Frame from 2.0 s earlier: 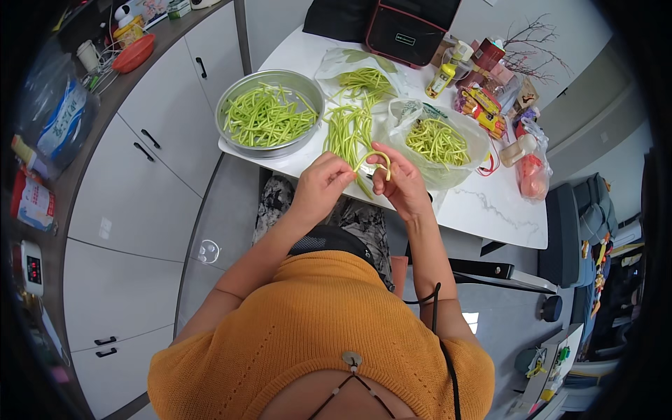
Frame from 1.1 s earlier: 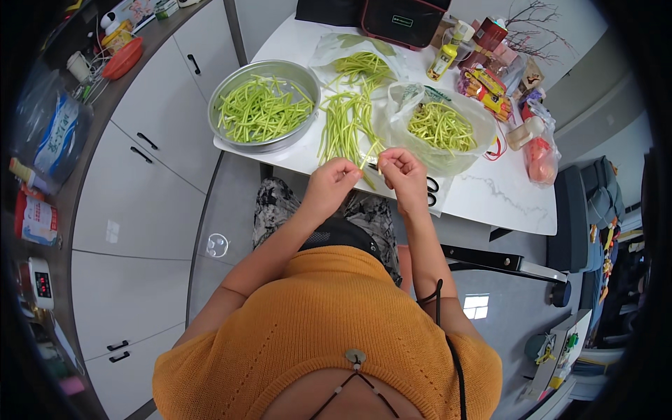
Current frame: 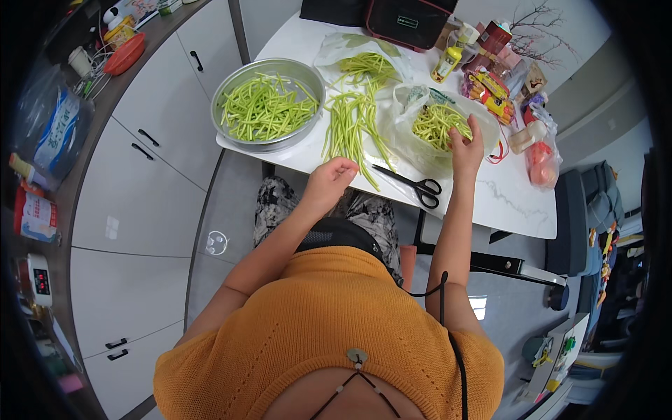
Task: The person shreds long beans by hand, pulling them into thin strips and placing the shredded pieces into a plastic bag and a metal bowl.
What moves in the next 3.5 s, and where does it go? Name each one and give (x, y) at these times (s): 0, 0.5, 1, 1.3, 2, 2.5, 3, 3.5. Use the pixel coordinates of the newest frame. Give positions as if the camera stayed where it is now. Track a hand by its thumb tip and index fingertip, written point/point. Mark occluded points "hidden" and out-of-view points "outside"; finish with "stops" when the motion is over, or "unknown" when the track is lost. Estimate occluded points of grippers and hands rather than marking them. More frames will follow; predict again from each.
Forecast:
green long bean: hidden hidden (353, 156) (348, 167) (364, 167) (364, 167) (367, 169) (370, 171)
left hand: (354, 171)/(358, 169) (333, 160)/(338, 155) (339, 156)/(343, 151) (343, 155)/(349, 153) (355, 173)/(361, 172) (355, 174)/(361, 173) (359, 177)/(363, 174) (359, 179)/(364, 174)
right hand: (455, 128)/(463, 117) (350, 151)/(359, 151) (367, 160)/(375, 159) (355, 182)/(360, 177) (413, 144)/(384, 145) (393, 157)/(381, 144) (389, 156)/(384, 144) (393, 155)/(387, 145)

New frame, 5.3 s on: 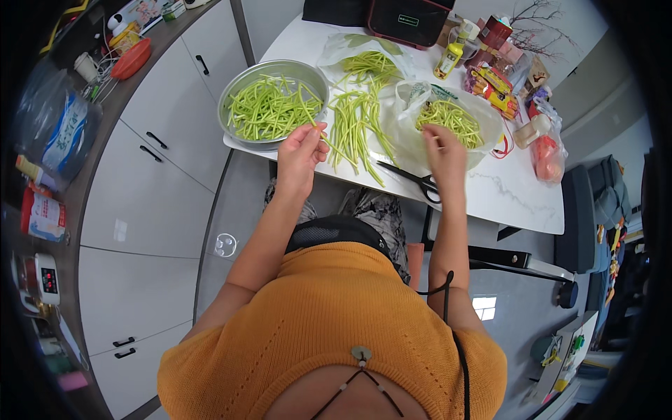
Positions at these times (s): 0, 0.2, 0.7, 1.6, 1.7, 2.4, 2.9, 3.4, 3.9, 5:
green long bean: (313, 122) (326, 128) (345, 169) (362, 169) (361, 171) (364, 177) (317, 164) (252, 103) hidden hidden
green long bean: hidden hidden hidden hidden hidden hidden hidden hidden (359, 131) (382, 144)
left hand: (315, 131)/(323, 126) (331, 140)/(339, 137) (332, 163)/(341, 145) (349, 177)/(351, 169) (352, 178)/(354, 170) (353, 183)/(352, 176) (317, 159)/(317, 159) (261, 108)/(256, 102) (295, 143)/(297, 133) (370, 153)/(372, 145)
right hand: (425, 135)/(425, 127) (363, 166)/(363, 163) (363, 183)/(362, 182) (369, 167)/(358, 155) (369, 172)/(358, 158) (371, 173)/(370, 168) (378, 171)/(377, 162) (446, 120)/(448, 110) (360, 132)/(368, 133) (400, 133)/(399, 135)

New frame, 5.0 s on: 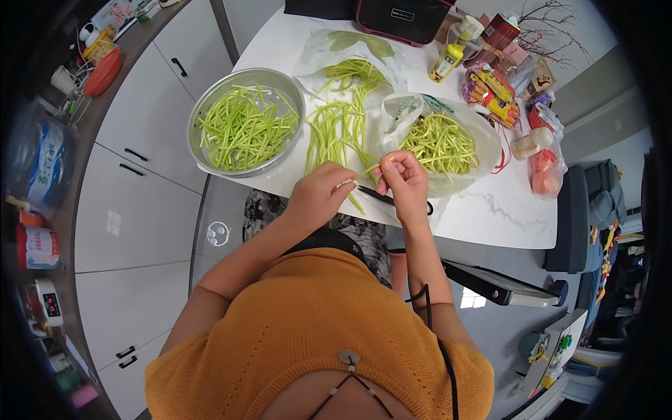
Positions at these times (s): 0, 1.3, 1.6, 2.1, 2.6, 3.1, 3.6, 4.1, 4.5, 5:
green long bean: (363, 173) (383, 161) (420, 162) (455, 161) (444, 155) (436, 152) hidden hidden hidden hidden
left hand: (350, 184)/(352, 175) (319, 156)/(323, 156) (361, 144)/(364, 143) (428, 139)/(433, 123) (430, 152)/(430, 150) (424, 147)/(423, 145) (384, 135)/(387, 132) (326, 153)/(327, 151) (329, 156)/(331, 154) (349, 138)/(353, 143)
right hand: (385, 162)/(383, 162) (392, 168)/(392, 163) (424, 166)/(426, 160) (459, 167)/(461, 162) (452, 163)/(454, 157) (448, 155)/(442, 161) (448, 157)/(449, 156) (372, 175)/(378, 172) (381, 167)/(387, 170) (375, 171)/(378, 167)

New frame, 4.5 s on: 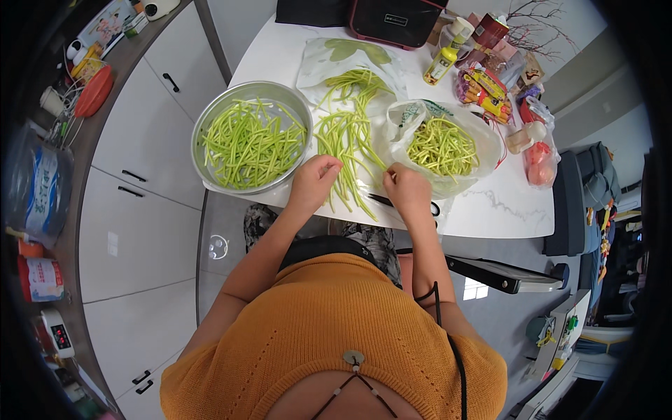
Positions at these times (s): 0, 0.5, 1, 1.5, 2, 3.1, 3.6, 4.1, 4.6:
green long bean: (376, 160) (366, 161) (369, 158) (387, 156) (387, 162) (373, 156) (365, 167) (360, 147) (376, 159)
left hand: (337, 167)/(338, 165) (357, 149)/(361, 153) (348, 135)/(354, 139) (362, 155)/(367, 157) (368, 159)/(372, 163) (361, 149)/(368, 149) (361, 155)/(371, 154) (358, 157)/(363, 155) (366, 164)/(369, 159)
right hand: (388, 174)/(393, 176) (384, 179)/(386, 175) (391, 184)/(385, 180) (414, 167)/(405, 157) (413, 170)/(399, 155) (410, 163)/(413, 157) (403, 167)/(405, 161) (453, 146)/(457, 140) (397, 159)/(398, 150)

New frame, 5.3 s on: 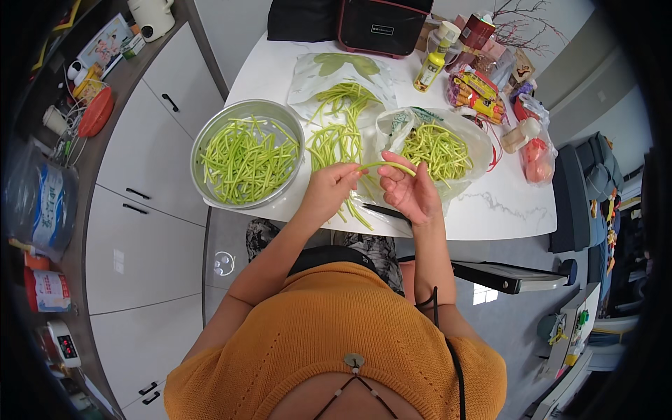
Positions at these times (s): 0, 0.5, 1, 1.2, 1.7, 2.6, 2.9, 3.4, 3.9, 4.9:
green long bean: (378, 164) (377, 167) (377, 170) (373, 165) (375, 179) (365, 171) (315, 157) (271, 141) hidden hidden
green long bean: hidden hidden hidden hidden hidden hidden hidden (360, 169) (353, 170) (376, 155)
left hand: (357, 175)/(361, 169) (362, 181)/(368, 176) (365, 182)/(372, 183) (362, 178)/(370, 182) (367, 187)/(371, 194) (359, 173)/(367, 183) (318, 148)/(327, 152) (275, 144)/(273, 134) (325, 166)/(324, 163) (360, 167)/(358, 161)
right hand: (420, 165)/(383, 153) (409, 173)/(382, 157) (406, 161)/(390, 152) (413, 164)/(412, 150) (397, 170)/(393, 160) (380, 175)/(381, 170) (405, 167)/(406, 162) (414, 154)/(410, 140) (361, 176)/(358, 171) (406, 157)/(407, 145)

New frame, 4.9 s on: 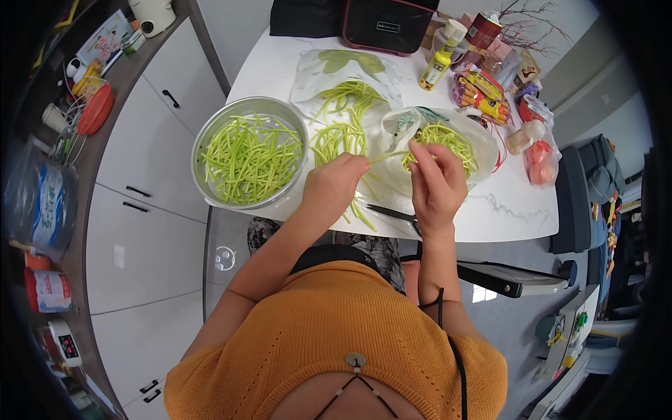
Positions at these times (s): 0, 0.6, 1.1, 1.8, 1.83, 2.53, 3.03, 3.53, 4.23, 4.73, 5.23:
green long bean: (382, 157) (385, 163) (387, 180) (381, 179) (381, 179) (326, 150) (341, 163) (347, 167) (377, 169) (381, 179) (386, 187)
left hand: (365, 168)/(363, 162) (372, 176)/(373, 169) (376, 183)/(380, 179) (376, 185)/(379, 187) (376, 184)/(379, 186) (322, 141)/(333, 142) (326, 140)/(338, 141) (337, 147)/(338, 144) (365, 173)/(364, 170) (371, 182)/(369, 179) (383, 205)/(381, 201)
right hand: (412, 160)/(414, 148) (394, 183)/(389, 160) (398, 174)/(396, 167) (395, 167)/(401, 165) (395, 167)/(402, 165) (416, 167)/(417, 160) (378, 178)/(379, 171) (369, 188)/(368, 187) (403, 173)/(391, 152) (400, 166)/(396, 154) (387, 169)/(389, 165)

